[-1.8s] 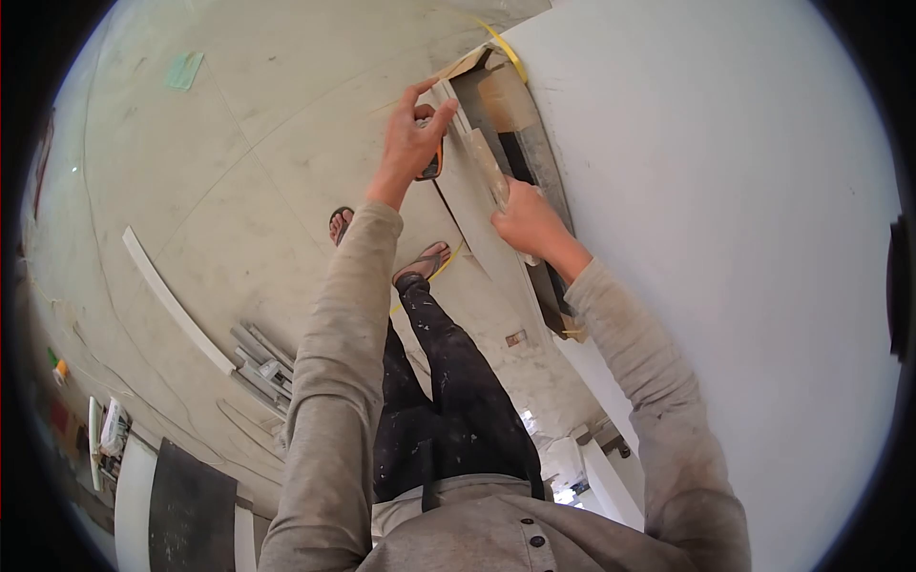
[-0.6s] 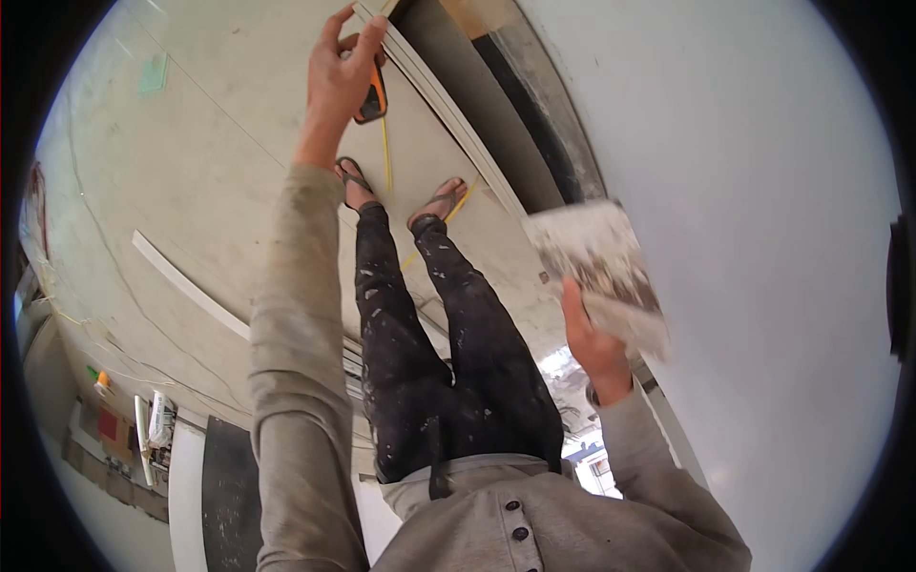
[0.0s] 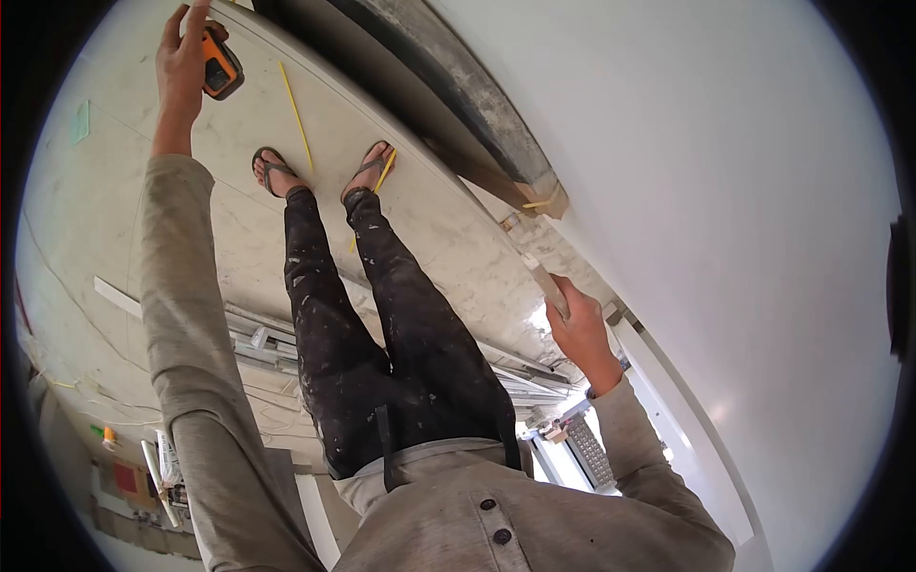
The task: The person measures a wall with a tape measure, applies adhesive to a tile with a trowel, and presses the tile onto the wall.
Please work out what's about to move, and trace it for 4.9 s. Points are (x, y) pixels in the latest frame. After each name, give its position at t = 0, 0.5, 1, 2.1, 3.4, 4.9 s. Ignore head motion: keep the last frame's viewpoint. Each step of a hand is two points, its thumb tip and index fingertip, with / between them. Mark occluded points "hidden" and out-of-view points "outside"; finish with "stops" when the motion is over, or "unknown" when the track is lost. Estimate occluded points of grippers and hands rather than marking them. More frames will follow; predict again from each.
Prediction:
orange and black tape measure: (219, 66) (214, 68) (213, 73) (205, 98) (217, 84) (227, 59)
stained flat scraper trowel: (541, 279) (531, 274) (522, 268) (488, 282) (504, 263) (506, 242)
large beige tile: (394, 143) (387, 141) (379, 146) (332, 133) (350, 133) (355, 106)
large beige tile: (399, 133) (392, 134) (384, 139) (343, 119) (359, 122) (362, 96)
left hand: (207, 2)/(202, 2) (198, 8)/(191, 3) outside/(191, 1) (188, 35)/(162, 50) (206, 16)/(181, 31) outside/(205, 0)
right hand: (554, 304)/(552, 275) (547, 298)/(544, 274) (546, 301)/(539, 279) (518, 311)/(510, 289) (520, 280)/(514, 268) (527, 262)/(520, 247)

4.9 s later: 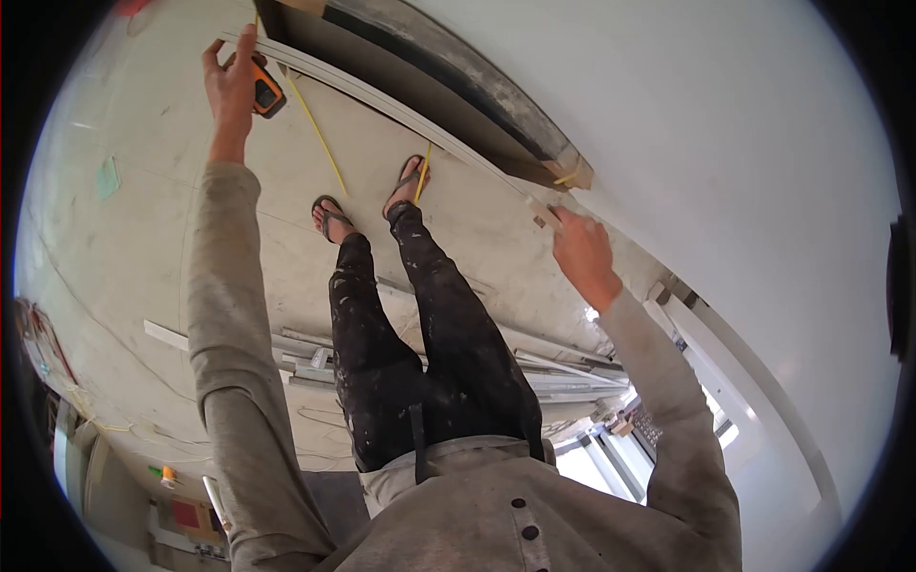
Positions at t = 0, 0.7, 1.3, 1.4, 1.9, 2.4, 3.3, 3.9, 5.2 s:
orange and black tape measure: (265, 89) (261, 94) (261, 94) (262, 93) (268, 74) (275, 69) (244, 120) (241, 147) (232, 149)
stained flat scraper trowel: (542, 213) (540, 200) (542, 193) (542, 193) (541, 193) (529, 172) (516, 186) (516, 184) (423, 138)
large beige tile: (389, 110) (382, 102) (382, 104) (383, 104) (396, 94) (389, 85) (367, 133) (343, 144) (306, 131)
large beige tile: (394, 102) (386, 96) (386, 98) (387, 97) (399, 86) (395, 77) (382, 104) (384, 100) (338, 80)
left hand: (256, 30)/(230, 42) (246, 37)/(221, 50) (243, 34)/(221, 47) (244, 33)/(219, 46) (253, 17)/(228, 32) (264, 11)/(237, 24) (218, 69)/(216, 63) (215, 100)/(205, 89) (214, 106)/(205, 94)
right hand: (564, 228)/(556, 215) (553, 213)/(544, 200) (554, 213)/(550, 202) (554, 211)/(551, 198) (559, 213)/(553, 201) (551, 174)/(536, 151) (534, 198)/(516, 179) (535, 192)/(516, 161) (435, 138)/(423, 74)

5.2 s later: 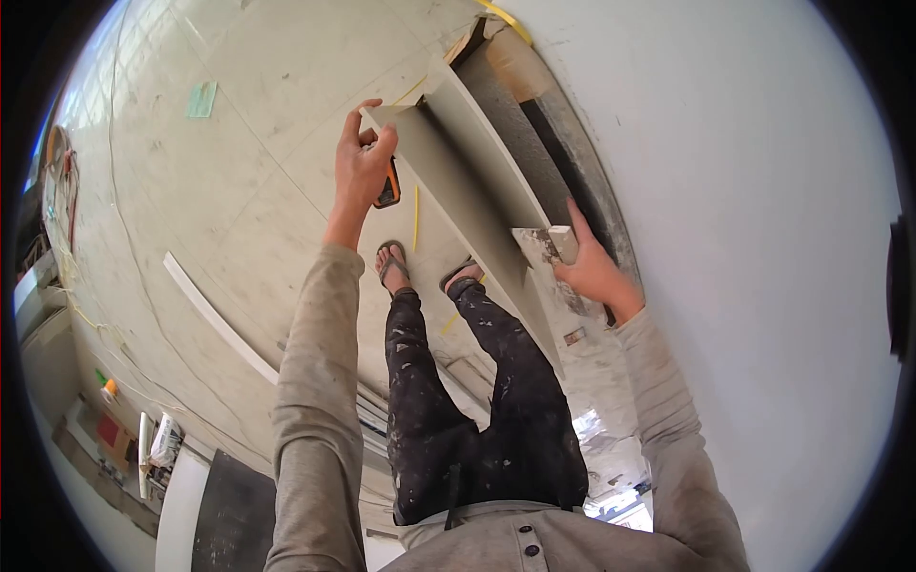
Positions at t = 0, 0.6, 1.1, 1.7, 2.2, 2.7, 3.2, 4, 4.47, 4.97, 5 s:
stained flat scraper trowel: (551, 260) (544, 220) (499, 137) (487, 113) (475, 115) (507, 118) (531, 113) (566, 312) (629, 327) (577, 235) (571, 221)
large beige tile: (465, 207) (458, 209) (439, 204) (441, 197) (445, 208) (443, 206) (465, 226) (465, 217) (479, 208) (458, 202) (457, 203)
large beige tile: (494, 164) (491, 168) (510, 199) (515, 197) (521, 211) (520, 190) (535, 208) (507, 142) stops
right hand: (562, 266)/(572, 203) (551, 232)/(590, 163) (477, 109)/(478, 52) (459, 77)/(440, 28) (447, 92)/(425, 61) (472, 82)/(467, 36) (522, 131)/(496, 88) (583, 324)/(582, 300) (653, 324)/(670, 301) (593, 258)/(597, 219) (586, 248)/(591, 209)

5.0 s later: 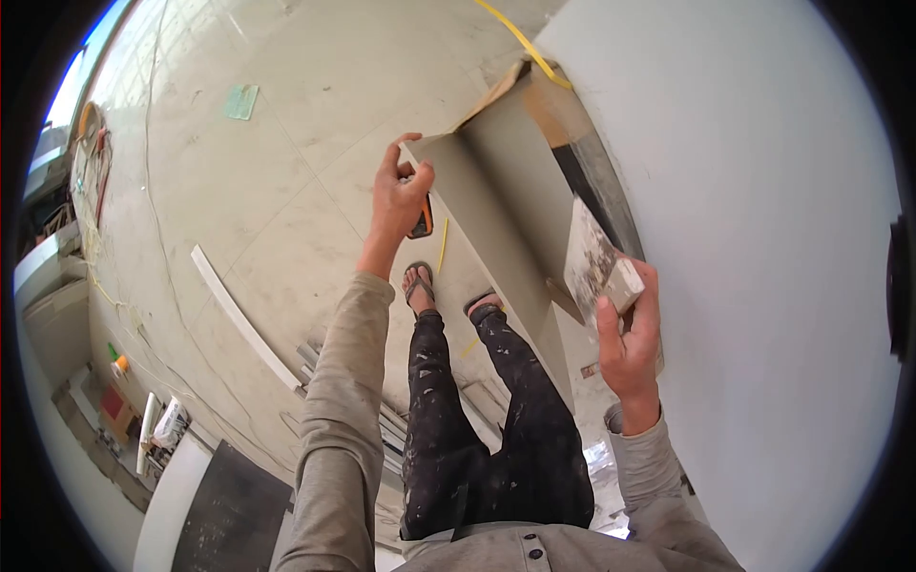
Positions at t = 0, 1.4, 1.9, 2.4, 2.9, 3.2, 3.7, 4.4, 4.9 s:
orange and black tape measure: (421, 214) (428, 189) (417, 168) (394, 154) (424, 93) (430, 92) (425, 103) stops
stained flat scraper trowel: (595, 266) (427, 108) stops
large beige tile: (490, 240) (432, 135) (471, 169) (478, 197) (474, 214) (473, 211) (468, 167) (460, 249) (379, 403)
left hand: (428, 164)/(420, 140) (449, 175)/(435, 142) (447, 155)/(432, 129) (390, 119)/(382, 130) (435, 83)/(426, 87) (437, 93)/(430, 89) (402, 119)/(443, 143) (372, 157)/(393, 176) (136, 431)/(173, 446)
right hand: (606, 299)/(614, 261) (436, 112)/(449, 97) (507, 289)/(518, 251) (527, 280)/(524, 247) (507, 271)/(516, 254) (505, 259)/(517, 261) (501, 292)/(509, 250) (547, 334)/(536, 349) (557, 403)/(552, 416)

